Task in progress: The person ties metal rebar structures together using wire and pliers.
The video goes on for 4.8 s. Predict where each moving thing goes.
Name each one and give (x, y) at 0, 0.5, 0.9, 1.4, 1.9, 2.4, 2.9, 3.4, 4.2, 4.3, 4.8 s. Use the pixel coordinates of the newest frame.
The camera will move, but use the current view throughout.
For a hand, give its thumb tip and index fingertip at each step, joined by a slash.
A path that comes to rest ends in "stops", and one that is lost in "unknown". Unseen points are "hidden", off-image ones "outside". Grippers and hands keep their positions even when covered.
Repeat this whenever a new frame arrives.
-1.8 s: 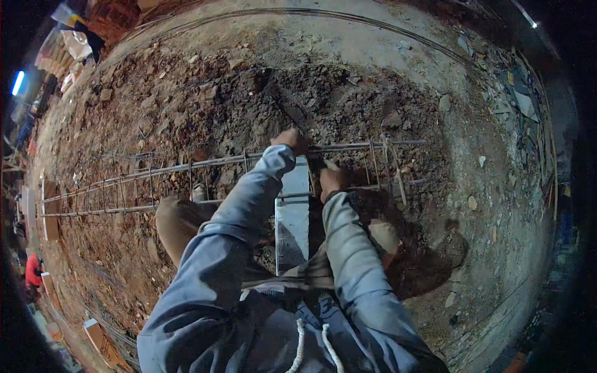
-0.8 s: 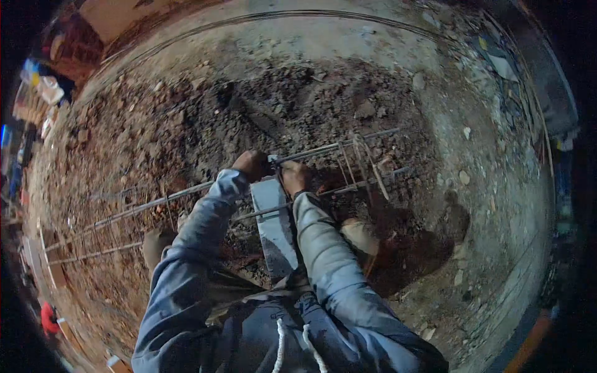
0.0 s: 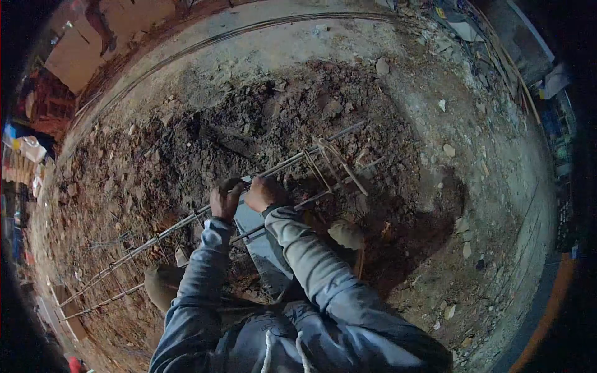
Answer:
metal pliers: (344, 167) (344, 167) (344, 167) (344, 167) (330, 152) (307, 121) (312, 123) (271, 164) (278, 174) (265, 179) (259, 199)
thin tie wire: hidden hidden (237, 166) (227, 155) (194, 155) (186, 156) (183, 155) (184, 156) (174, 161) stops
left hand: (240, 185)/(239, 182) (243, 184)/(235, 184) (244, 185)/(237, 181) (239, 178)/(234, 181) (243, 185)/(237, 184) (240, 188)/(234, 182) (240, 190)/(233, 186) (241, 193)/(233, 185) (244, 181)/(248, 175) (244, 181)/(249, 176) (188, 183)/(198, 185)
right hand: (249, 190)/(254, 186) (226, 170)/(228, 166) (255, 178)/(256, 178) (336, 184)/(344, 157) (348, 172)/(342, 159) (308, 170)/(310, 136) (305, 157)/(304, 157) (287, 182)/(274, 137) (288, 202)/(278, 180) (274, 208)/(260, 184) (279, 227)/(254, 209)

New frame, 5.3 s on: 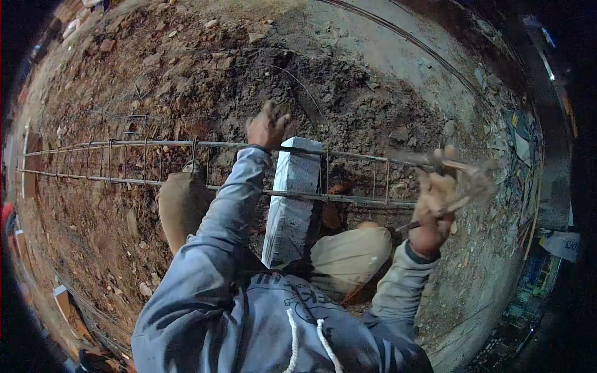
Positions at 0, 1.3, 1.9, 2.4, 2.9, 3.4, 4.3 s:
metal pliers: (457, 186) (351, 129) (366, 133) (369, 143) (371, 159) (342, 182) (381, 156)
thin tie wire: (305, 90) (286, 78) (321, 88) hidden hidden hidden hidden
left hand: (283, 115)/(270, 109) (321, 155)/(315, 138) (367, 157)/(358, 121) (369, 146)/(369, 132) (370, 166)/(368, 153) (348, 196)/(357, 179) (378, 164)/(376, 148)
right hand: (418, 195)/(428, 164) (358, 130)/(356, 126) (376, 156)/(384, 139) (383, 139)/(384, 126) (367, 176)/(379, 177) (342, 209)/(349, 210) (376, 188)/(396, 173)

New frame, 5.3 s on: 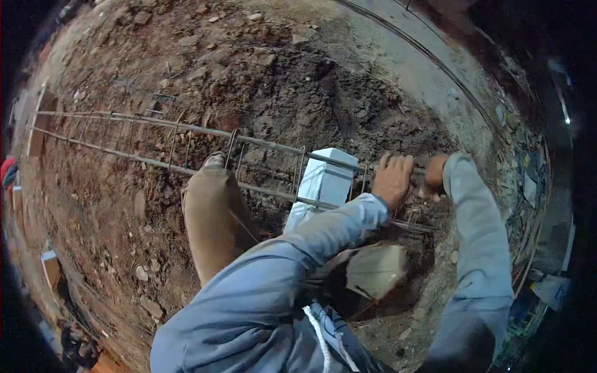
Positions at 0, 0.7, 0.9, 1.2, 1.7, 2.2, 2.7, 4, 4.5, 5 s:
metal pliers: (419, 172) (411, 189) (404, 187) (406, 182) (410, 185) (348, 200) (371, 258) (374, 207) (376, 202) (380, 198)
long rebar cage: (238, 161) (238, 161) (236, 166) (217, 170) (208, 154) (202, 151) (263, 166) (229, 213) stops
left hand: (405, 181)/(409, 157) (395, 187)/(406, 165) (392, 182)/(405, 175) (388, 198)/(404, 163) (393, 179)/(395, 173) (308, 188)/(302, 193) (378, 179)/(376, 188) (370, 172)/(361, 176) stops
right hand: (425, 197)/(429, 194) (417, 211)/(427, 198) (419, 199)/(424, 192) (412, 187)/(428, 175) (416, 193)/(422, 182) (348, 209)/(352, 220) (393, 252)/(370, 263) (378, 221)/(381, 215) (384, 215)/(386, 203) (385, 209)/(382, 220)

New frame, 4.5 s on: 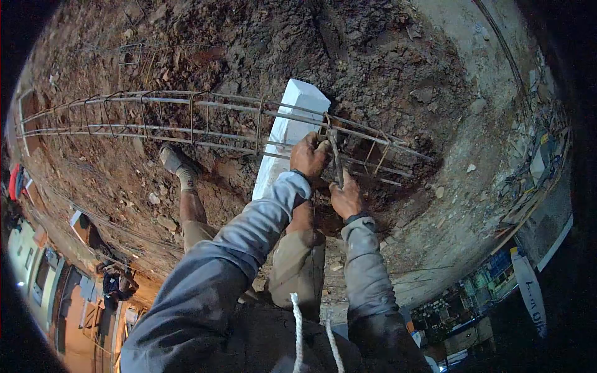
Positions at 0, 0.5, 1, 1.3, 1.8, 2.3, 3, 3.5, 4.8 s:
metal pliers: (337, 160) (335, 165) (343, 158) (336, 164) (297, 143) stops
left hand: (327, 141)/(320, 141) (325, 141)/(319, 142) (326, 144)/(324, 145) (323, 151)/(318, 150) (185, 173)/(188, 177) (133, 132)/(139, 132) (207, 96)/(204, 92) (190, 85)/(195, 77) (203, 116)/(206, 118)
right hand: (334, 184)/(344, 167) (329, 188)/(326, 194) (340, 187)/(347, 198) (324, 192)/(342, 191) (205, 198)/(216, 180) (197, 160)/(196, 154) (201, 112)/(202, 111) (191, 114)/(203, 109) (199, 116)/(203, 119)

